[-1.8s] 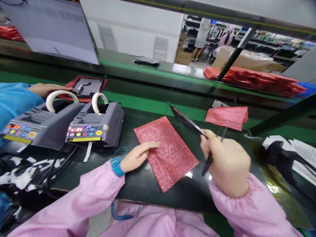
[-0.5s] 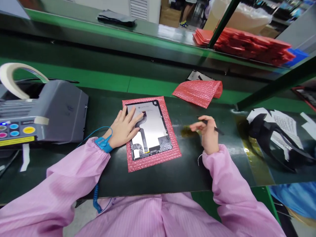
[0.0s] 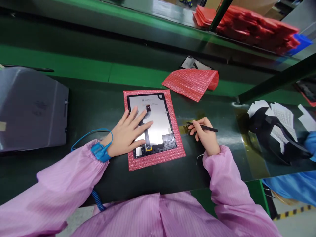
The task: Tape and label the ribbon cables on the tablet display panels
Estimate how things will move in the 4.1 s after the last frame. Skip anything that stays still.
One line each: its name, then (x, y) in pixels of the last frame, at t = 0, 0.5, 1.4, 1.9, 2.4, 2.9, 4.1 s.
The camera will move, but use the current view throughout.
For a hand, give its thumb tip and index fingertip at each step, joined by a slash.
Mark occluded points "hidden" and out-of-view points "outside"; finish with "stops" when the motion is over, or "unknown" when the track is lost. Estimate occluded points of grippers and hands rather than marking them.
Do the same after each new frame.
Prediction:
black tweezers: (203, 127) (201, 140) (173, 151) (175, 152) (182, 163) (159, 148) (181, 113)
white tape strip: outside outside outside outside outside (138, 155) hidden
left hand: (144, 137)/(152, 120) (139, 145)/(149, 132) (138, 159)/(151, 149) (143, 162)/(153, 153) (20, 180)/(69, 159) (141, 177)/(149, 167) (145, 149)/(145, 128)
right hand: (192, 121)/(197, 125) (189, 132)/(194, 139) (159, 146)/(165, 153) (160, 146)/(166, 152) (172, 153)/(167, 155) (136, 166)/(154, 154) (168, 110)/(181, 109)

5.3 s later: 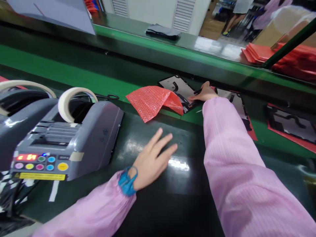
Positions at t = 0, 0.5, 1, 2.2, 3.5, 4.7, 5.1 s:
black tweezers: hidden hidden (256, 85) (259, 205) (214, 231) outside outside
tablet display panel: (179, 91) (173, 90) (213, 87) (185, 170) stops
red bubble wrap bag: (154, 101) (148, 99) (171, 152) (186, 165) stops
white tape strip: (54, 191) (54, 191) (54, 191) (54, 191) (54, 191) (54, 191) (66, 207)
left hand: (167, 154)/(178, 145) (160, 116)/(156, 107) (201, 190)/(194, 159) (167, 213)/(180, 195) (171, 215)/(180, 196) (88, 227)/(128, 196) (82, 208)/(98, 211)
right hand: (189, 100)/(200, 87) (176, 103)/(194, 90) (238, 81)/(255, 79) (243, 190)/(245, 192) (196, 213)/(201, 223) (226, 226)/(221, 222) (231, 229)/(223, 226)

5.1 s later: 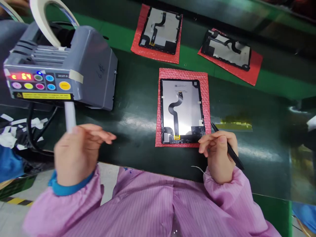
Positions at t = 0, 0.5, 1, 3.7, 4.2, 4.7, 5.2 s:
black tweezers: (228, 147) (219, 110) (188, 102) hidden (271, 85) (235, 130) (225, 141)
tablet display panel: (182, 111) (182, 111) (182, 111) (181, 51) (176, 23) stops
red bubble wrap bag: (184, 107) (184, 107) (184, 107) (188, 62) (184, 35) stops
tablet display panel: (227, 49) (227, 49) (227, 49) hidden (218, 107) (172, 137) (179, 127)
red bubble wrap bag: (232, 56) (232, 56) (232, 56) hidden (176, 62) (171, 122) (192, 110)
white tape strip: (71, 117) (186, 114) (173, 102) (170, 50) (167, 30) stops
left hand: (89, 125)/(105, 131) (188, 157)/(193, 149) (164, 121)/(168, 118) (175, 83)/(185, 81) (163, 68)/(185, 89) (157, 136)/(158, 120) (165, 125)/(165, 106)
right hand: (221, 135)/(214, 138) (183, 117)/(204, 114) (169, 108)/(184, 105) unknown

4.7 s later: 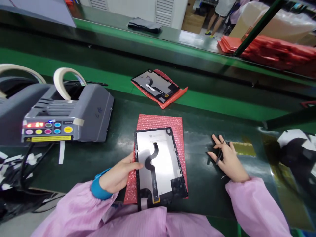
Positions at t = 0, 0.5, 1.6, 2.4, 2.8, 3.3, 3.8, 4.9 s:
black tweezers: (220, 153) (210, 166) (241, 165) (203, 188) (202, 189) (202, 189) (216, 190) (198, 180)
tablet display panel: (159, 166) (166, 154) (177, 151) (175, 148) stops
red bubble wrap bag: (158, 151) (176, 138) stops
left hand: (146, 165)/(148, 149) (153, 155)/(155, 136) (161, 181)/(172, 164) (172, 190)/(178, 174) (172, 190)/(178, 175) (170, 192)/(180, 186) (166, 189)/(180, 179) (178, 202)/(186, 193)
right hand: (209, 152)/(214, 152) (200, 158)/(204, 159) (229, 155)/(231, 164) (190, 183)/(193, 189) (187, 183)/(190, 189) (187, 182)/(190, 188) (209, 182)/(205, 180) (172, 189)/(182, 182)

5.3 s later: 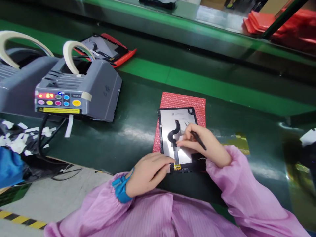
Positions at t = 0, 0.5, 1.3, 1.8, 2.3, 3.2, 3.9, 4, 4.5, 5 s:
black tweezers: (197, 137) (184, 132) (228, 134) (250, 151) (235, 147) (242, 132) (248, 134) (249, 136) (227, 136) (235, 142)
tablet display panel: (181, 138) (181, 138) (182, 137) (178, 93) (168, 58) (134, 51) stops
red bubble wrap bag: (180, 128) (180, 128) (183, 127) (177, 91) (164, 64) (104, 45) stops
white tape strip: (176, 144) (171, 136) (171, 142) (165, 95) (161, 63) (133, 55) stops
white tape strip: (69, 126) (69, 126) (69, 126) (69, 126) (69, 126) (69, 126) (69, 126) (69, 126) (69, 126) (88, 129)
clear sheet with yellow tape pieces: (232, 144) (232, 144) (229, 142) (227, 141) (206, 132) (203, 132) (202, 135) (205, 135) (210, 138) (210, 138)
left hand: (167, 164)/(175, 164) (164, 153)/(170, 146) (170, 177)/(179, 150) (178, 121)/(176, 99) (191, 81)/(183, 65) (178, 140)/(189, 133) (180, 140)/(192, 133) (185, 139)/(197, 133) (114, 144)/(135, 131) (96, 136)/(112, 145)
right hand: (175, 143)/(191, 141) (167, 135)/(179, 135) (214, 130)/(225, 126) (235, 147)/(241, 144) (228, 141)/(224, 141) (228, 121)/(232, 128) (236, 122)/(239, 130) (237, 124)/(240, 132) (222, 128)/(220, 134) (227, 131)/(219, 134)

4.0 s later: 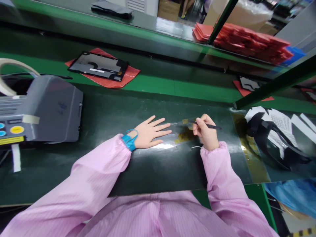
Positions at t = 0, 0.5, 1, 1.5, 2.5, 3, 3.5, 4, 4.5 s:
black tweezers: (206, 126) (192, 129) (200, 133) (228, 134) (239, 88) (247, 53) hidden (182, 136) (178, 144)
tablet display panel: (251, 84) (251, 84) (251, 84) (251, 84) (230, 80) (218, 41) hidden (151, 142) (146, 145)
red bubble wrap bag: (251, 91) (251, 91) (251, 91) (251, 91) (233, 87) (211, 67) (193, 65) (126, 142) (133, 150)
white tape strip: (16, 158) (16, 158) (40, 160) (159, 148) (141, 103) (155, 111) (155, 135) (102, 142) (75, 158)
clear sheet with yellow tape pieces: (178, 133) (200, 135) stops
left hand: (161, 141)/(171, 133) (78, 168)/(107, 146) (53, 166)/(77, 169) (157, 151)/(161, 142) (153, 108)/(156, 103) (163, 120)/(164, 102) (153, 118)/(157, 97) (137, 155)/(137, 127) (105, 152)/(93, 139)
right hand: (195, 118)/(201, 124) (187, 124)/(188, 129) (191, 125)/(188, 129) (223, 124)/(217, 127) (215, 86)/(216, 84) (221, 60)/(248, 49) unknown

